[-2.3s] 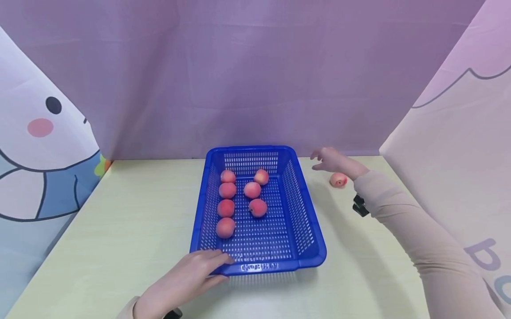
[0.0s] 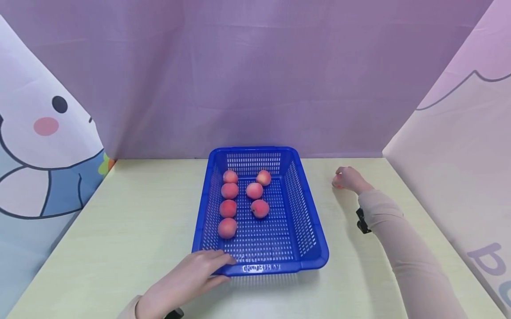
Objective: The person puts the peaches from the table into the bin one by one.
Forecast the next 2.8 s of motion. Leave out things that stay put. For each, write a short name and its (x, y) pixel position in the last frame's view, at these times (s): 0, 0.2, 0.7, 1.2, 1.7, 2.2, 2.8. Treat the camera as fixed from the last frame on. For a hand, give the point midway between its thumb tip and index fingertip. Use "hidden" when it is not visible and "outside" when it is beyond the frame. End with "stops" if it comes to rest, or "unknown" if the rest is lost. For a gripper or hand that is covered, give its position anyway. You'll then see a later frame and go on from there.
pink peach: (341, 181) (341, 181) (341, 180) (340, 173) (339, 168) (336, 162) (332, 151)
right hand: (335, 177) (334, 177) (336, 176) (335, 170) (336, 166) (332, 161) (326, 153)

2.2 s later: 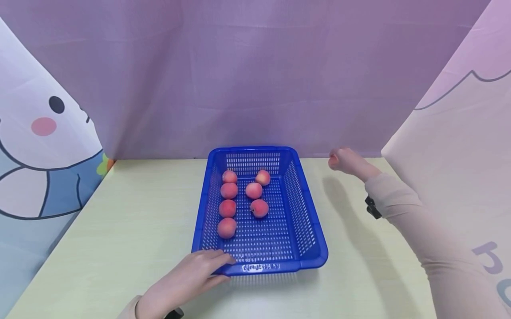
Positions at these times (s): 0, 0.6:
pink peach: (335, 162) (331, 151)

